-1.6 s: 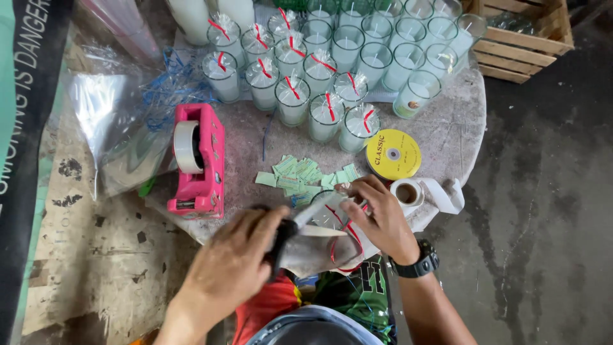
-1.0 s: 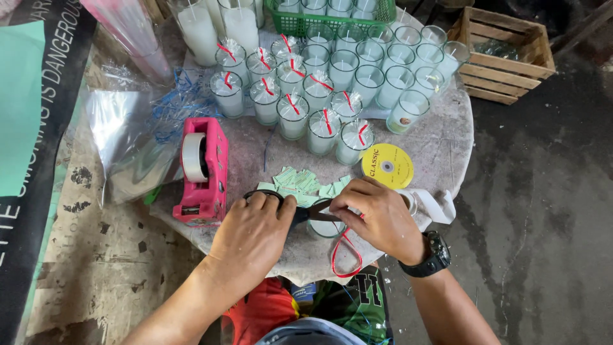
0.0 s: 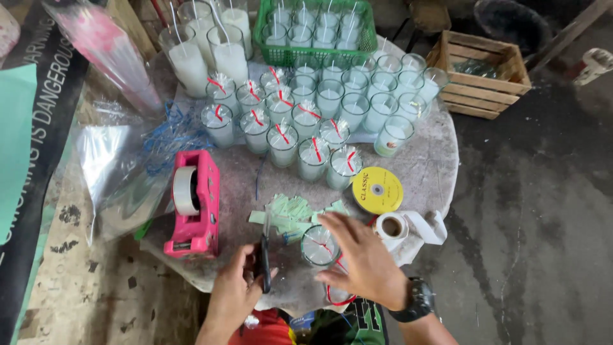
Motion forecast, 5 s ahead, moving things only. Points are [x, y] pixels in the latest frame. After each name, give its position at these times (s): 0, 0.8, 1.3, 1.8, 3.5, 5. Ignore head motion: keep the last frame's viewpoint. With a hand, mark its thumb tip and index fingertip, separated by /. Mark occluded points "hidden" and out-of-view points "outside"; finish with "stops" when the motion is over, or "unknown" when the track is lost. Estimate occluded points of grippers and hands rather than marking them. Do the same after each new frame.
black-handled scissors: [265, 254] [254, 247] [252, 248] [247, 237] [227, 244] [227, 244]
wrapped glass candle: [320, 246] [371, 148] [361, 149] stops
wrapped glass candle: [394, 136] [394, 136] [394, 136] [407, 129] [313, 249] [310, 261]
left hand: [275, 273]/[259, 253] [268, 267]/[253, 244] [267, 268]/[253, 245] [249, 268]/[238, 244] outside/[36, 5] [302, 279]/[302, 238]
right hand: [315, 278]/[321, 217] [363, 161]/[366, 131] [424, 149]/[437, 140] [395, 139]/[421, 130] [319, 230]/[316, 221] [306, 280]/[310, 242]

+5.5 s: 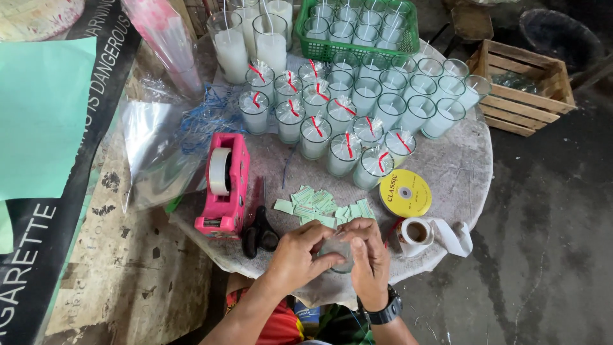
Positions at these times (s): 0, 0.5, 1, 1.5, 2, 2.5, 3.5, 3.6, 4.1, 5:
left hand: [345, 260]/[333, 238] [337, 243]/[327, 248] [342, 251]/[327, 252] [348, 256]/[333, 249] [348, 252]/[341, 253] [347, 252]/[337, 253] [333, 249]/[330, 241] [336, 246]/[330, 243] [339, 249]/[336, 247] [336, 242]/[333, 246]
right hand: [358, 240]/[342, 241] [347, 249]/[341, 239] [342, 248]/[341, 252] [349, 250]/[344, 244] [363, 247]/[357, 236] [355, 253]/[345, 235] [352, 248]/[350, 245] [352, 247]/[350, 242] [346, 251]/[344, 242] [345, 248]/[343, 246]

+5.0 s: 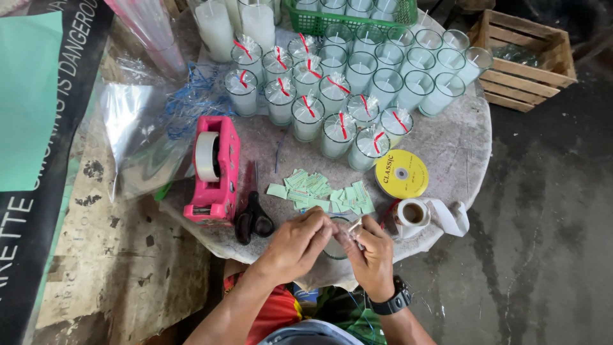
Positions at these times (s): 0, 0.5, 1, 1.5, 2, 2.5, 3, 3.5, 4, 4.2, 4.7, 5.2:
wrapped glass candle: [337, 239] [329, 248] [327, 241] [343, 220] [331, 216] [348, 202] [348, 196] [338, 233] [341, 249] [341, 246] [342, 247] [337, 244]
left hand: [329, 228]/[326, 233] [301, 184]/[296, 189] [343, 201]/[336, 198] [321, 212]/[316, 216] [344, 257]/[347, 268] [347, 243]/[345, 243] [356, 249]/[356, 236] [347, 267]/[346, 273] [327, 255]/[333, 263] [318, 245]/[323, 257] [322, 256]/[325, 272] [348, 280]/[346, 286]
right hand: [339, 234]/[337, 232] [330, 245]/[329, 243] [328, 237]/[328, 234] [365, 199]/[355, 203] [384, 200]/[376, 205] [394, 203]/[381, 202] [385, 208]/[381, 217] [366, 231]/[356, 230] [345, 241]/[344, 243] [347, 240]/[344, 240] [352, 249]/[339, 237] [341, 236]/[335, 243]

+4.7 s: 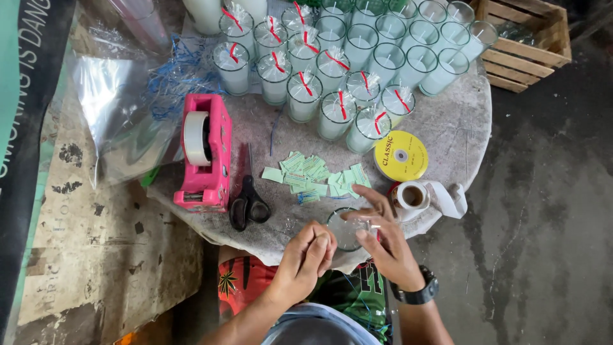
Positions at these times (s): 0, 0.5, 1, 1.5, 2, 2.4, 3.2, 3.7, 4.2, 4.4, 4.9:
thin clear string: hidden hidden hidden hidden hidden hidden hidden hidden hidden [362, 226] [361, 243]
left hand: [326, 238]/[328, 254] [352, 262]/[349, 267] [341, 268]/[341, 274] [336, 217]/[342, 218] [348, 216]/[344, 215] [348, 222]/[353, 225] [346, 220]/[340, 222] [352, 218]/[343, 222] [353, 220]/[347, 223] [353, 221]/[344, 224] [342, 228]/[331, 222]
right hand: [357, 230]/[342, 218] [345, 218]/[338, 225] [361, 222]/[358, 209] [346, 224]/[345, 223] [352, 220]/[350, 221] [359, 222]/[354, 221] [362, 222]/[355, 222] [360, 227]/[363, 226] [354, 232]/[361, 230] [365, 239]/[370, 240] [382, 261]/[388, 255]

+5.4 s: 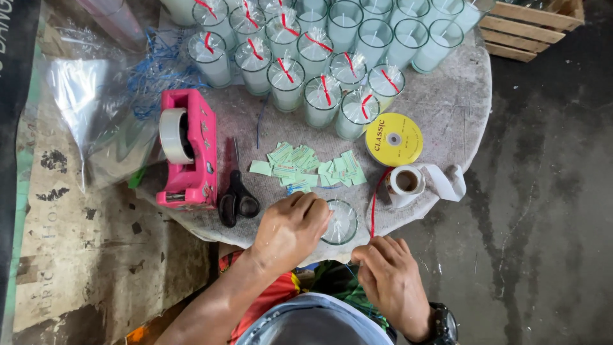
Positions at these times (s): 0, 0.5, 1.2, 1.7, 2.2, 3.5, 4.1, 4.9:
black-handled scissors: [237, 190] [237, 190] [237, 190] [237, 190] [237, 190] [237, 190] [234, 184] [252, 216]
thin clear string: [343, 235] [358, 218] [333, 216] [340, 214] [340, 215] [337, 217] [332, 222] hidden
left hand: [329, 207]/[315, 220] [285, 193]/[281, 192] [326, 212]/[319, 212] [337, 213]/[330, 214] [335, 213]/[332, 216] [319, 211]/[304, 212] [253, 200]/[241, 196] [252, 238]/[250, 208]
right hand: [364, 260]/[357, 263] [393, 243]/[390, 233] [343, 222]/[341, 227] [344, 221]/[344, 220] [349, 219]/[347, 220] [363, 238]/[362, 244] [358, 229]/[360, 234] [329, 241]/[319, 239]

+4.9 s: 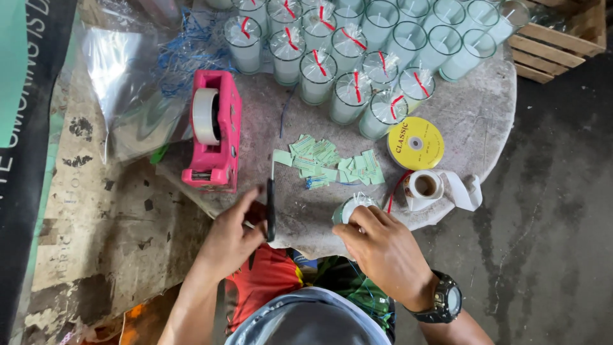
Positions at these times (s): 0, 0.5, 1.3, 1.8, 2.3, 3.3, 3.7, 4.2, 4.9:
black-handled scissors: [271, 203] [306, 240] [339, 277] [340, 260] [265, 177] [269, 181] stops
red ribbon: [392, 198] [392, 198] [392, 198] [392, 198] [392, 198] [412, 266] [377, 245] [365, 177] [371, 218]
left hand: [269, 224]/[269, 195] [308, 271]/[316, 236] [336, 321]/[344, 288] [335, 306]/[344, 269] [263, 203]/[253, 173] [365, 276]/[364, 257] [368, 255]/[362, 237] [352, 182]/[348, 182] [358, 230]/[353, 223]
right hand: [348, 234]/[339, 231] [363, 229]/[351, 219] [386, 218]/[385, 223] [408, 233]/[404, 234] [371, 258]/[372, 246] [435, 276]/[432, 272] [382, 248]/[384, 249] [383, 174]/[379, 173] [391, 233]/[390, 233]

